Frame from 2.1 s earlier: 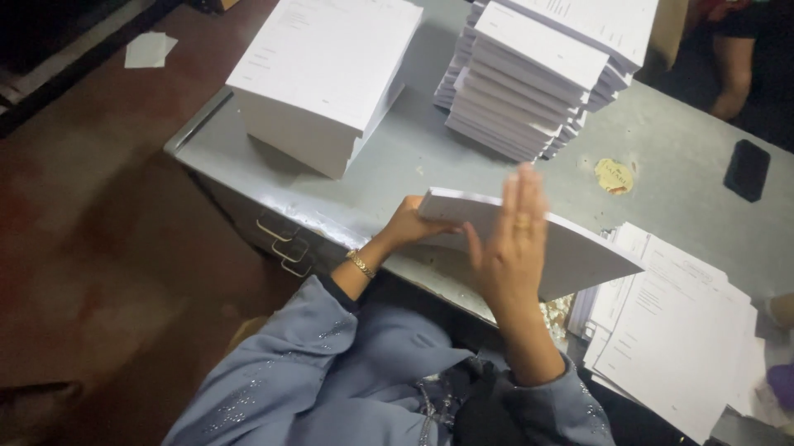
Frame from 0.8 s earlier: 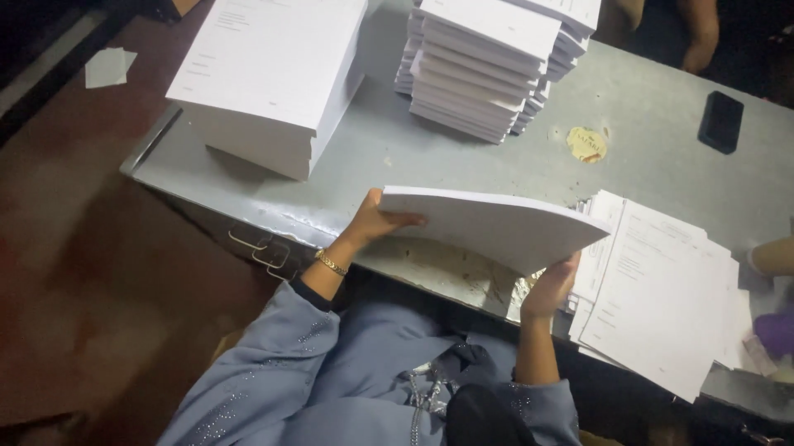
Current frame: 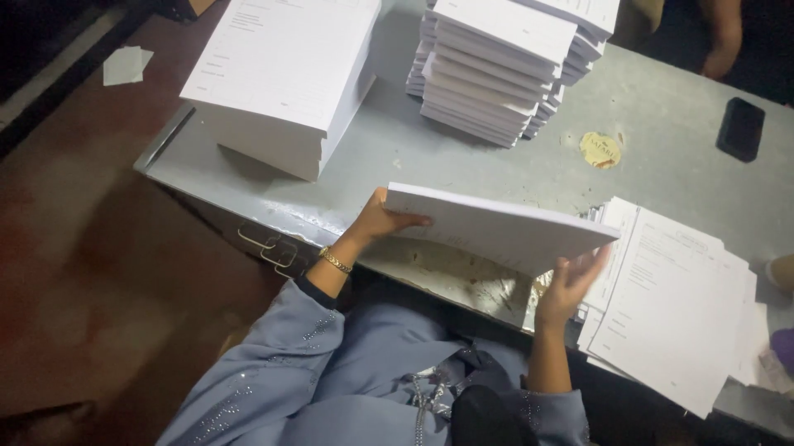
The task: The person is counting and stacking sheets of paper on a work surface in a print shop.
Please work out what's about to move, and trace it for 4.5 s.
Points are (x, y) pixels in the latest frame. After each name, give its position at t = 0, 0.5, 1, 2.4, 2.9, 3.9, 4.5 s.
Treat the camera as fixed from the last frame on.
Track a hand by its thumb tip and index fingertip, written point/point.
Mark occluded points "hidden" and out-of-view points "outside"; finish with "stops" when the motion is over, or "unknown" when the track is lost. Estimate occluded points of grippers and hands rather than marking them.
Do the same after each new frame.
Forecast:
squared bundle of white printed forms: (499, 227) (492, 229) (493, 230) (568, 20) outside outside outside
left hand: (434, 222)/(420, 213) (440, 217)/(415, 216) (429, 229)/(416, 218) (403, 206)/(417, 204) (414, 212)/(425, 211) stops
right hand: (552, 264)/(600, 248) (522, 259)/(553, 236) (515, 259)/(543, 245) (542, 123)/(567, 91) outside (531, 25)/(526, 45) (533, 19)/(531, 38)

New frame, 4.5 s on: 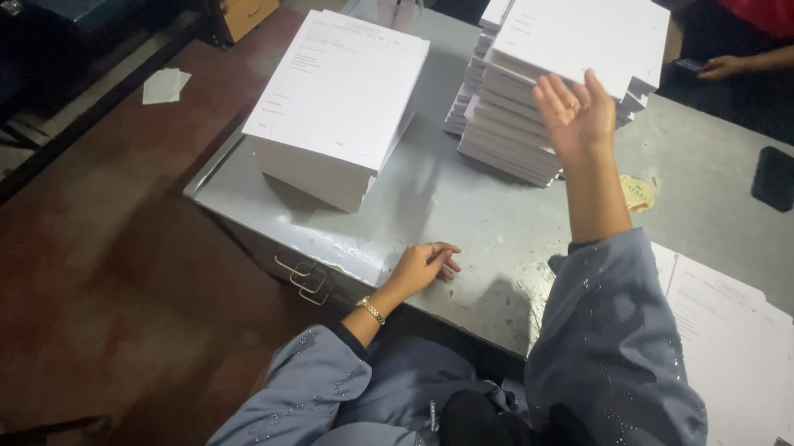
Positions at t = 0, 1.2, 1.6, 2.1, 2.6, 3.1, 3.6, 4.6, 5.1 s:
gathered bundle of white printed forms: hidden (715, 356) (726, 358) (517, 309) (507, 290) (507, 290) (504, 287) (511, 291) (507, 294)
left hand: (450, 252)/(461, 254) (469, 272)/(480, 271) (475, 273)/(486, 270) (481, 301)/(475, 287) (471, 280)/(472, 254) (466, 279)/(476, 255) (481, 264)/(480, 268) (483, 278)/(464, 250) (475, 267)/(473, 282)
right hand: (584, 75)/(576, 88) (642, 370)/(672, 363) (675, 379)/(701, 362) (470, 355)/(479, 327) (688, 401)/(701, 360) (714, 370)/(708, 356) (525, 286)/(526, 280) (639, 351)/(661, 320) (494, 315)/(507, 285)

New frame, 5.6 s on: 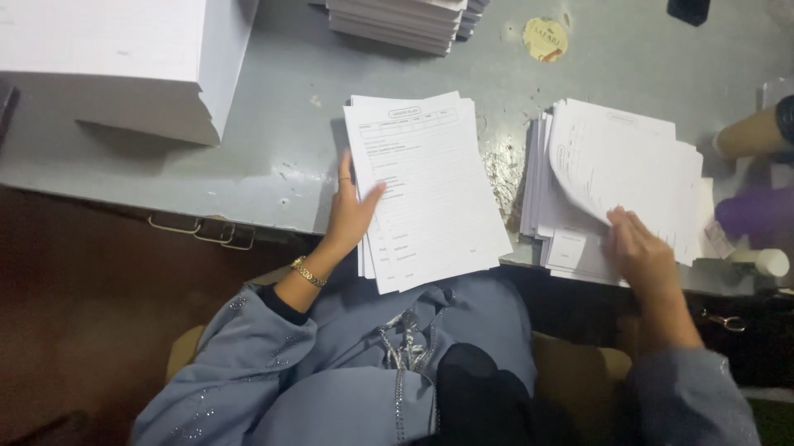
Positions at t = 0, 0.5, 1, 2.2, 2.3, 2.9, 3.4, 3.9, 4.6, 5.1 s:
gathered bundle of white printed forms: (426, 193) (431, 195) (437, 199) (427, 216) (423, 220) (453, 240) (457, 159) (447, 160) (435, 155) (398, 181)
left hand: (379, 184)/(354, 153) (380, 181)/(381, 172) (389, 192)/(382, 168) (374, 228)/(324, 185) (372, 240)/(315, 208) (258, 253)/(333, 249) (366, 212)/(351, 195) (350, 198)/(330, 173) (356, 143)/(335, 127) (329, 174)/(301, 151)
right hand: (615, 227)/(615, 222) (457, 179)/(465, 174) (568, 210)/(582, 205) (448, 278)/(429, 261) (436, 281)/(432, 261) (487, 278)/(496, 263) (516, 219)/(525, 201) (487, 208)/(504, 179) (497, 157)/(504, 140) (443, 257)/(445, 243)

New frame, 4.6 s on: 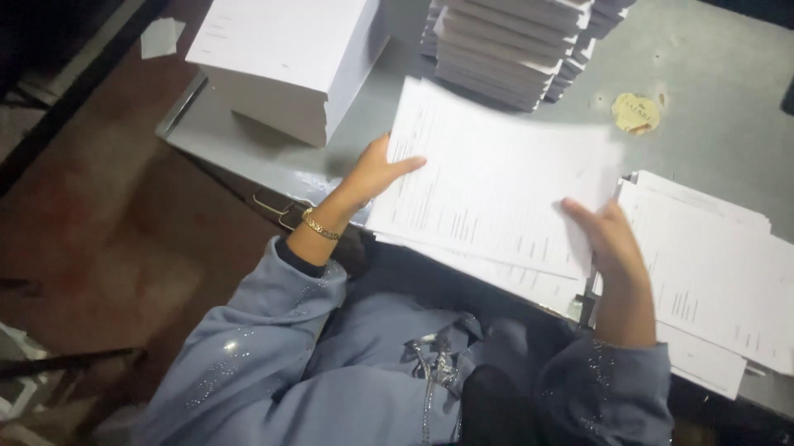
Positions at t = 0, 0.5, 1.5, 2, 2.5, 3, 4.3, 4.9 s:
gathered bundle of white printed forms: (499, 188) (460, 206) (456, 209) (453, 203) (455, 198) (460, 210) (455, 283) (486, 208)
left hand: (431, 161)/(417, 147) (402, 186)/(384, 164) (390, 183)/(382, 165) (385, 178)/(383, 160) (386, 175)/(376, 153) (397, 199)/(371, 156) (389, 260)/(390, 253) (416, 217)/(404, 169)
right hand: (558, 202)/(570, 191) (486, 286)/(490, 271) (507, 289)/(506, 286) (510, 300)/(498, 293) (495, 277)/(494, 270) (534, 268)/(556, 248) (512, 316)/(513, 303) (523, 259)/(586, 219)

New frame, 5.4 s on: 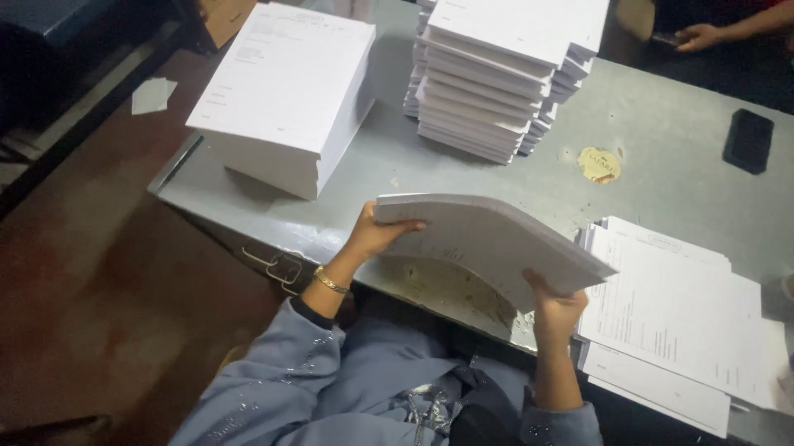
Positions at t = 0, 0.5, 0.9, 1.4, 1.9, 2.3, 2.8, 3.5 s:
gathered bundle of white printed forms: (486, 242) (482, 250) (473, 253) (476, 252) (473, 251) (473, 255) stops
left hand: (426, 227)/(416, 213) (413, 248)/(404, 226) (412, 246)/(405, 226) (416, 247)/(403, 232) (414, 246)/(400, 236) (415, 245)/(402, 233) (409, 248)/(399, 230) (416, 246)/(394, 240)
right hand: (518, 270)/(548, 258) (527, 271)/(564, 254) (495, 272)/(566, 254) (466, 269)/(488, 224) (481, 268)/(517, 219) (503, 275)/(558, 234) (613, 331)/(623, 288) (512, 285)/(538, 270)

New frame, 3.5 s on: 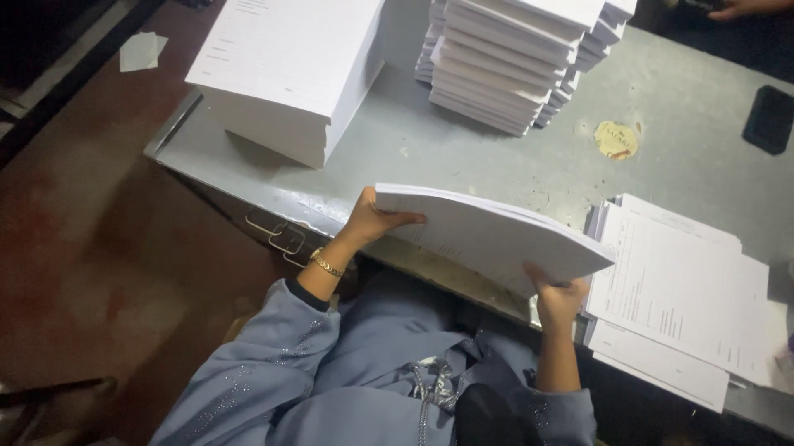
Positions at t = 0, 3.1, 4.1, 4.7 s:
loose bundle of white printed forms: (680, 291) (680, 291) (510, 291) (497, 263)
left hand: (432, 222)/(409, 214) (562, 93)/(564, 63) (488, 257)/(478, 236) (470, 219)/(480, 234)
right hand: (524, 264)/(551, 250) (647, 321)/(654, 298) (591, 289)/(620, 285) (543, 290)/(556, 275)

